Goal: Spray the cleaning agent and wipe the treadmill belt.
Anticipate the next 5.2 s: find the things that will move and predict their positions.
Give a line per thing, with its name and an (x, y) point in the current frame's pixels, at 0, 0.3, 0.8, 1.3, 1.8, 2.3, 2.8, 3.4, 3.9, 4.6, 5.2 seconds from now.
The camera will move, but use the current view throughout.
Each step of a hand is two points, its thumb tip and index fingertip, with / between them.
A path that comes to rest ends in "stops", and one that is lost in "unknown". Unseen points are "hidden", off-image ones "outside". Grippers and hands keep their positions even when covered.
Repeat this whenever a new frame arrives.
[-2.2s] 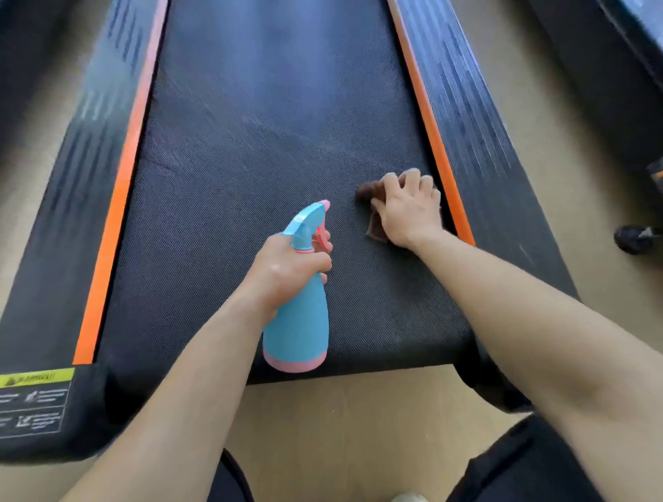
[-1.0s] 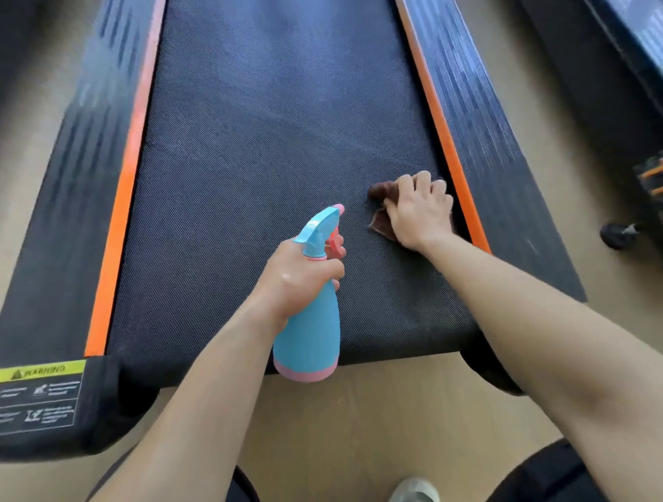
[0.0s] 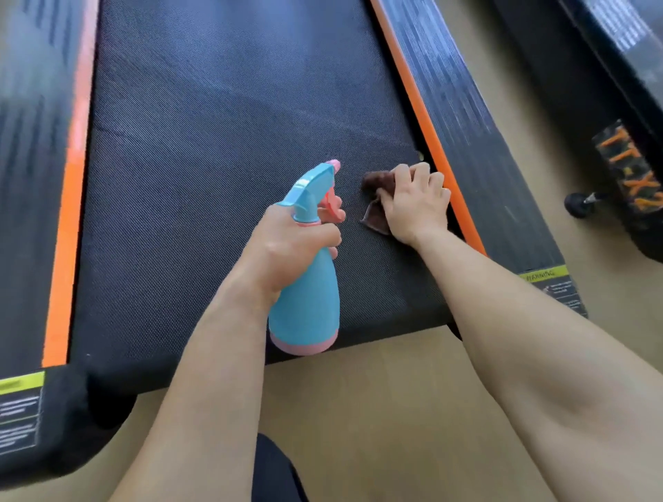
blue and pink spray bottle: (307, 272) (293, 307) (333, 372) (379, 456) (390, 440) (336, 480) (322, 483) (300, 392) (319, 368) (311, 348) (313, 352)
brown cleaning cloth: (385, 198) (372, 277) (369, 300) (435, 383) (456, 390) (443, 380) (432, 382) (354, 307) (382, 321) (392, 255) (382, 251)
left hand: (333, 239)/(345, 217) (322, 273)/(333, 243) (365, 343)/(366, 307) (409, 427)/(414, 393) (419, 412)/(423, 386) (365, 444)/(368, 422) (347, 448)/(357, 431) (332, 365)/(338, 332) (354, 337)/(358, 307) (344, 323)/(350, 294) (346, 325)/(350, 298)
right hand: (381, 186)/(397, 176) (367, 278)/(379, 260) (368, 295)/(378, 279) (431, 385)/(441, 368) (451, 388)/(458, 370) (439, 378)/(446, 360) (429, 382)/(436, 363) (350, 315)/(361, 296) (380, 316)/(390, 300) (389, 241)/(405, 230) (379, 239)/(397, 226)

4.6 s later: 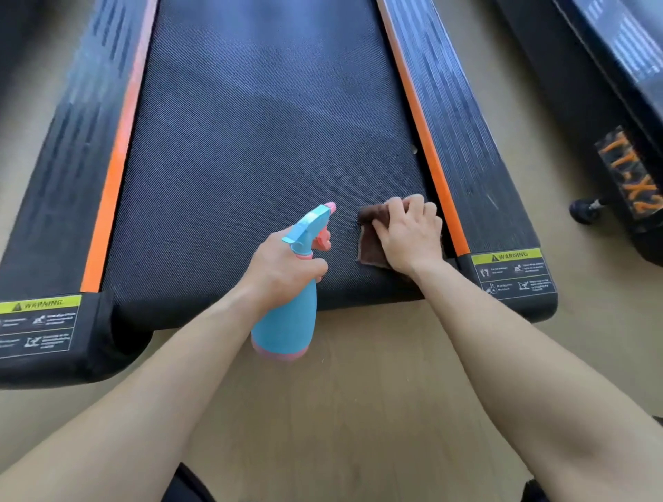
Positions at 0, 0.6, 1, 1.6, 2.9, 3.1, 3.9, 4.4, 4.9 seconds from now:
blue and pink spray bottle: (291, 290) (293, 293) (304, 332) (299, 358) (164, 433) (141, 468) (108, 490) (90, 469) (83, 480)
brown cleaning cloth: (379, 233) (370, 229) (379, 283) (371, 266) (253, 294) (244, 290) (196, 323) (201, 315) (184, 317)
left hand: (320, 270)/(329, 250) (321, 271)/(329, 254) (335, 307)/(343, 285) (320, 327)/(330, 284) (179, 404)/(183, 375) (158, 433)/(158, 398) (127, 453)/(128, 422) (109, 435)/(106, 403) (100, 447)/(108, 408)
right hand: (376, 219)/(392, 211) (367, 217)/(385, 208) (371, 272)/(386, 257) (369, 261)/(387, 254) (241, 288)/(263, 268) (234, 285)/(256, 263) (183, 324)/(202, 295) (200, 329)/(193, 325) (178, 329)/(178, 320)

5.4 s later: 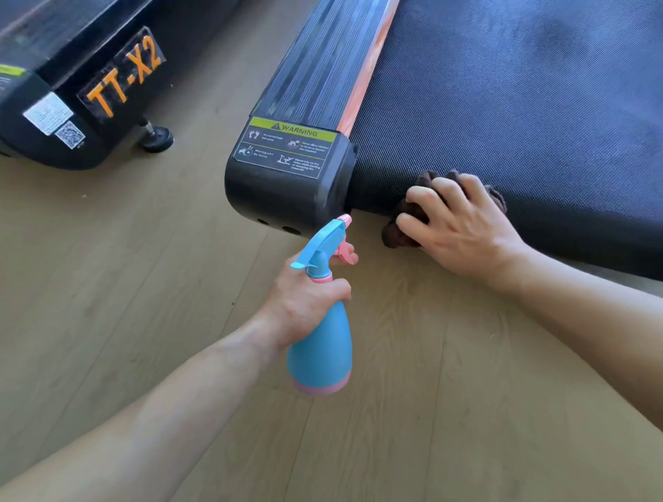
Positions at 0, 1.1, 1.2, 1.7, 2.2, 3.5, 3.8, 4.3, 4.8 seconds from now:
blue and pink spray bottle: (320, 316) (349, 314) (355, 305) (371, 284) (464, 332) (396, 323) (372, 310) (364, 307) (344, 281)
brown cleaning cloth: (427, 205) (443, 197) (419, 183) (448, 179) (568, 340) (553, 223) (463, 214) (452, 209) (443, 211)
left hand: (351, 291)/(357, 259) (376, 293)/(389, 260) (386, 286)/(394, 249) (414, 264)/(427, 217) (499, 317)/(540, 285) (424, 302)/(458, 260) (410, 289)/(421, 251) (402, 290)/(413, 254) (378, 262)/(394, 228)
right hand: (420, 214)/(412, 212) (437, 186)/(461, 166) (414, 166)/(436, 144) (440, 161)/(462, 142) (571, 328)/(576, 314) (545, 223)/(572, 200) (449, 220)/(460, 193) (439, 212)/(451, 180) (430, 216)/(434, 196)

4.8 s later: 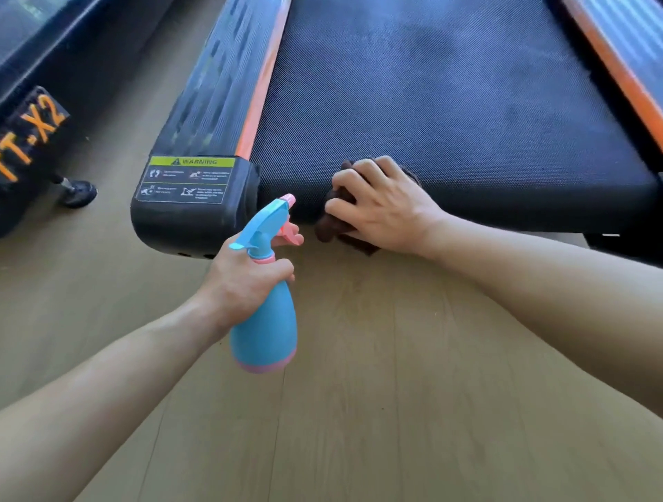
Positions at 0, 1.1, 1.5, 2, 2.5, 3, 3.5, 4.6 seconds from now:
blue and pink spray bottle: (263, 295) (319, 298) (329, 299) (302, 293) (279, 295) (280, 293) (329, 285) (360, 284)
brown cleaning cloth: (349, 210) (433, 209) (453, 214) (439, 208) (400, 209) (401, 211) (469, 212) (457, 223)
left hand: (293, 270)/(302, 235) (343, 276)/(357, 241) (355, 278)/(367, 246) (328, 269)/(341, 238) (305, 270)/(319, 231) (307, 271)/(320, 238) (363, 265)/(369, 230) (396, 263)/(407, 230)
right hand: (339, 217)/(339, 199) (429, 208)/(422, 203) (448, 212)/(444, 204) (428, 210)/(439, 185) (393, 219)/(401, 188) (389, 216)/(405, 194) (450, 223)/(465, 201) (433, 220)/(444, 195)

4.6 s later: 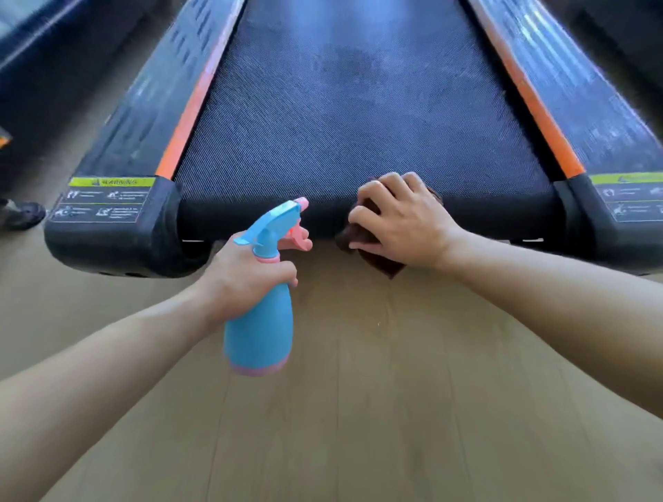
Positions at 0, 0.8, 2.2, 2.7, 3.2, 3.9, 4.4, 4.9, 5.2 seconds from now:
blue and pink spray bottle: (263, 296) (403, 314) (374, 268) (367, 268) (369, 282) (375, 252) (362, 255) (362, 256) (374, 263)
brown cleaning cloth: (373, 234) (483, 311) (476, 220) (470, 209) (482, 229) (468, 211) (466, 219) (453, 225) (496, 223)
left hand: (298, 275)/(313, 242) (433, 299)/(450, 275) (403, 254)/(421, 227) (396, 256)/(413, 229) (403, 268)/(415, 242) (415, 238)/(430, 209) (397, 244)/(414, 217) (403, 246)/(414, 217) (403, 251)/(423, 224)
right hand: (350, 232)/(361, 207) (481, 294)/(496, 285) (473, 204)/(493, 201) (474, 181)/(492, 183) (477, 224)/(494, 217) (475, 184)/(494, 188) (488, 202)/(498, 211) (480, 215)/(484, 227) (534, 213)/(527, 229)

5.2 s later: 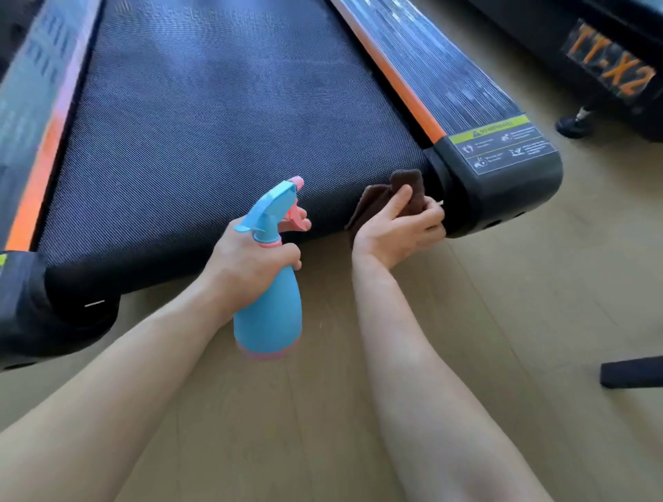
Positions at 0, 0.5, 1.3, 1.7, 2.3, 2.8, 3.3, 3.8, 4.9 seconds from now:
blue and pink spray bottle: (268, 278) (267, 282) (254, 282) (235, 284) (102, 340) outside (188, 300) (159, 277) hidden
brown cleaning cloth: (385, 203) (391, 210) (339, 214) (349, 188) (212, 233) (111, 271) (370, 193) (258, 208) (472, 128)
left hand: (296, 258)/(306, 226) (294, 259)/(306, 230) (279, 261)/(288, 231) (263, 260)/(271, 230) (143, 304)/(151, 266) (45, 344)/(38, 291) (220, 273)/(230, 239) (196, 247)/(190, 232) unknown
right hand: (411, 185)/(415, 200) (418, 202)/(421, 216) (335, 203)/(355, 200) (350, 169)/(369, 174) (190, 209)/(215, 193) (74, 252)/(92, 225) (355, 167)/(374, 159) (221, 183)/(242, 171) (405, 26)/(452, 83)

